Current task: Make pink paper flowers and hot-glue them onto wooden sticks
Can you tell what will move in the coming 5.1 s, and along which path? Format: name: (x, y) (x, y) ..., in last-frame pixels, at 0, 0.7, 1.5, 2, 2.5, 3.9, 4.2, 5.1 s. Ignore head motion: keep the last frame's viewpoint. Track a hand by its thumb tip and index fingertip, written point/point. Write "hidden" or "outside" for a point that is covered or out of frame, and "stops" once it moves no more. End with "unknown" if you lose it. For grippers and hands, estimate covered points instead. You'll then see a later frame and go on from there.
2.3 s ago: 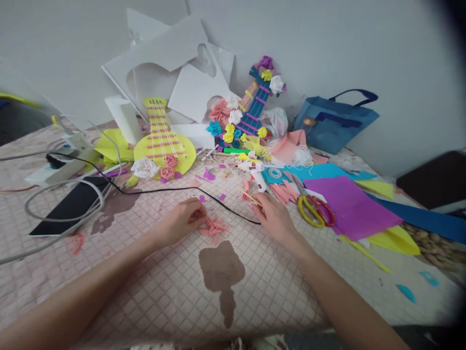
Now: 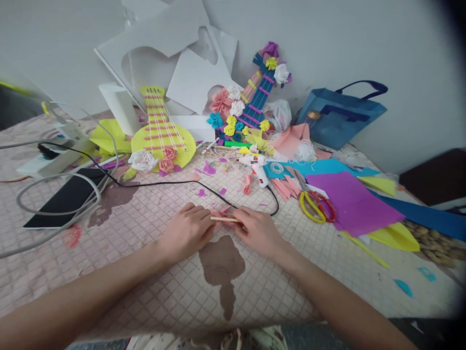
thin wooden stick: (228, 220) (239, 211) (220, 225) (223, 224) (226, 222) (231, 225) stops
left hand: (214, 223)/(212, 228) (214, 230)/(214, 234) (217, 233)/(226, 233) (216, 233)/(218, 235) (215, 233)/(218, 235) (217, 226)/(219, 221) (217, 221)/(221, 222) (221, 230)/(229, 224)
right hand: (237, 223)/(232, 223) (235, 224)/(240, 217) (228, 231)/(225, 227) (229, 232)/(227, 232) (231, 226)/(226, 226) (238, 225)/(232, 223) (238, 222)/(234, 223) (236, 226)/(237, 228)

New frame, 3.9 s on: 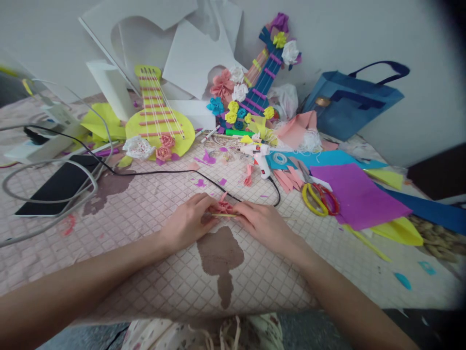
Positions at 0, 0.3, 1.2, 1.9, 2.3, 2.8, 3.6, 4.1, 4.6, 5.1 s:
thin wooden stick: (230, 216) (232, 214) (233, 217) (234, 218) (236, 218) (234, 218) (234, 217) (228, 218) (224, 215) (265, 209)
left hand: (216, 217)/(218, 212) (215, 212)/(220, 213) (219, 221)/(228, 215) (222, 219)/(224, 219) (222, 220)/(224, 219) (223, 219)/(225, 218) (220, 216)/(218, 220) (218, 216)/(219, 218) (218, 215)/(216, 217) (215, 215)/(211, 218)
right hand: (237, 216)/(232, 215) (238, 214)/(234, 214) (236, 217)/(237, 219) (235, 218)/(235, 219) (235, 218)/(237, 220) (235, 218)/(236, 219) (229, 222)/(230, 218) (232, 219)/(226, 219) (229, 217)/(226, 217) (222, 216)/(219, 216)

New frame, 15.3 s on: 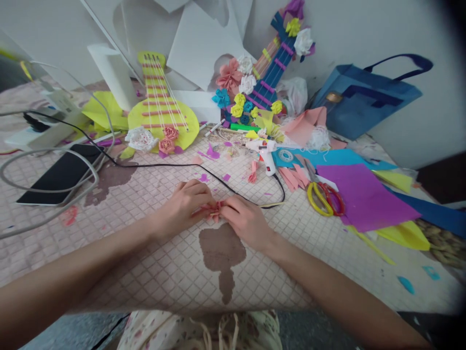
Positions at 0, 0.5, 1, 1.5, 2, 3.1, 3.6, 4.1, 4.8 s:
thin wooden stick: (267, 205) (267, 203) (267, 203) (268, 205) (267, 206) (267, 205) (265, 205) (267, 207) (276, 222)

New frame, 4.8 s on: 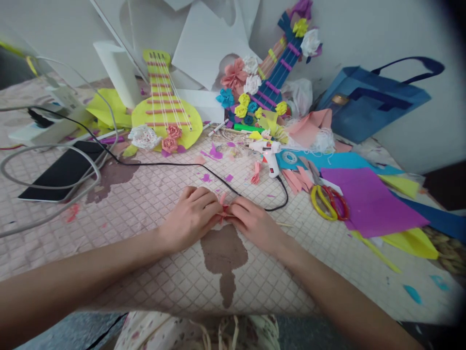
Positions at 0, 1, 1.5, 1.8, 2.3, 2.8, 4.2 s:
white hot glue gun: (269, 153) (269, 153) (269, 153) (269, 153) (269, 153) (269, 153) (278, 160)
left hand: (222, 214)/(219, 216) (223, 216)/(222, 217) (223, 215)/(222, 217) (221, 215)/(221, 218) (221, 216)/(219, 218) (218, 215)/(219, 217) (207, 215)/(213, 221)
right hand: (227, 218)/(226, 220) (228, 220)/(229, 221) (228, 217)/(227, 222) (228, 218)/(227, 221) (228, 218)/(225, 221) (230, 220)/(229, 221) (280, 178)/(281, 186)

